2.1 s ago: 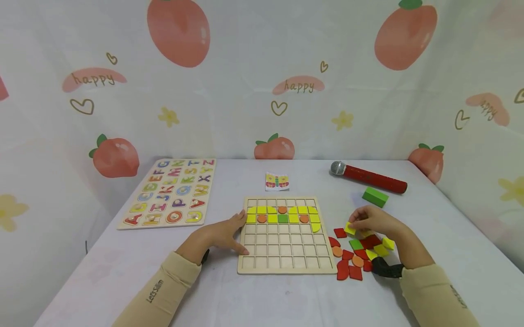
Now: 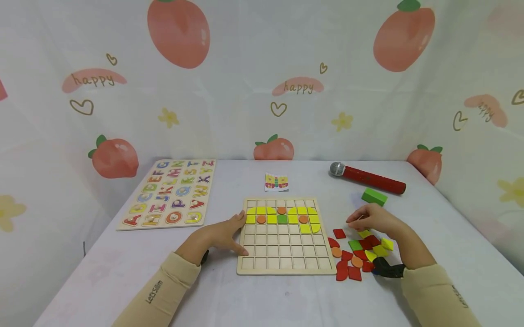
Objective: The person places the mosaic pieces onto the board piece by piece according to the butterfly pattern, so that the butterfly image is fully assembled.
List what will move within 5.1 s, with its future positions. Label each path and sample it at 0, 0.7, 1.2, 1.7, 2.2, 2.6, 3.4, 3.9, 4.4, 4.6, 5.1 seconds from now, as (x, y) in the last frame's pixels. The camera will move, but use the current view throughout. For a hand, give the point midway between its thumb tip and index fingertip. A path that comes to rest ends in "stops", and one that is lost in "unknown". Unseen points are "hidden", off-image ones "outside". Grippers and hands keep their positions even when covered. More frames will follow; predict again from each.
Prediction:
yellow square mosaic tile: (364, 233) (364, 233) (364, 232) (365, 232) (365, 233) (366, 230) (316, 220) (295, 226) stops
right hand: (346, 226) (363, 233) (363, 235) (362, 235) (362, 235) (363, 235) (316, 218) (294, 223) (293, 228) (294, 227) (334, 217)

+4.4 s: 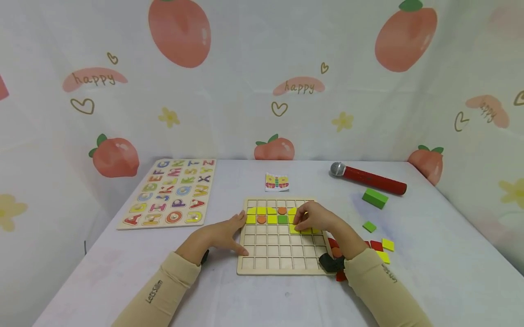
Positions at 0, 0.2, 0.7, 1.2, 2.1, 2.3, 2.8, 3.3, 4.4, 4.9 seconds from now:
green square mosaic tile: (369, 226) (369, 226) (369, 226) (369, 227) (365, 224) (360, 223) (332, 216) (301, 219) (283, 229) (283, 229)
right hand: (293, 228) (295, 227) (335, 218) (366, 223) (366, 224) (360, 222) (329, 214) (298, 217) (285, 225) (310, 226)

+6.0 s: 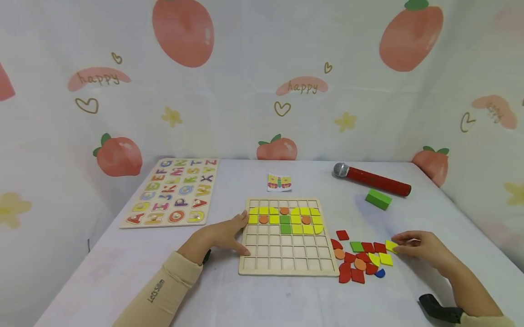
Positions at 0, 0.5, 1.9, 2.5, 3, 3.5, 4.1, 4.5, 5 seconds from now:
yellow square mosaic tile: (391, 245) (392, 246) (296, 218) (272, 226) stops
right hand: (392, 245) (392, 245) (295, 216) (270, 224) (271, 226) (273, 229) (314, 227) (352, 236) (385, 254)

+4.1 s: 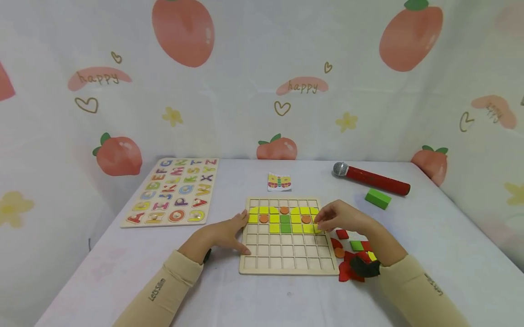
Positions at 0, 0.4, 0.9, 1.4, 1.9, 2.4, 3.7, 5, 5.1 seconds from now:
yellow square mosaic tile: (386, 258) (386, 258) (386, 258) (385, 257) (382, 251) (342, 233) (264, 226) stops
right hand: (314, 226) (352, 235) (385, 253) (385, 259) (381, 250) (340, 232) (261, 226) (321, 229) (330, 233)

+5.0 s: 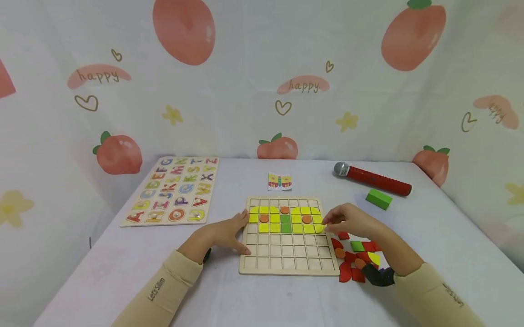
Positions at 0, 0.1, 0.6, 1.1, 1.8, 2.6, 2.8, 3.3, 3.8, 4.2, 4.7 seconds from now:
yellow quarter-circle mosaic tile: (374, 258) (374, 258) (374, 258) (373, 257) (373, 257) (371, 251) (356, 244) (313, 226) (277, 221) (255, 225) (253, 227)
right hand: (321, 229) (330, 234) (366, 252) (371, 259) (373, 261) (369, 251) (354, 244) (311, 225) (276, 220) (254, 224) (252, 227)

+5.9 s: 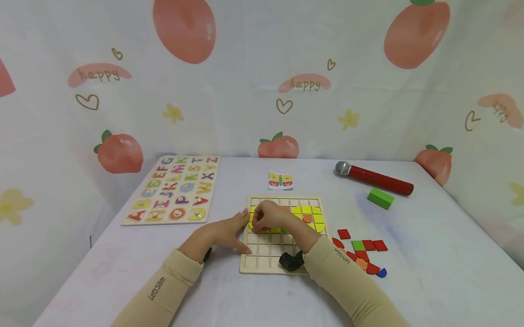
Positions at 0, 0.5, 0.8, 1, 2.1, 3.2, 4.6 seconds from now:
red quarter-circle mosaic tile: (338, 242) (338, 242) (338, 242) (338, 242) (337, 243) (334, 237) (322, 240)
right hand: (250, 230) (276, 221) (305, 219) (322, 220) (337, 244) (329, 235) (336, 231)

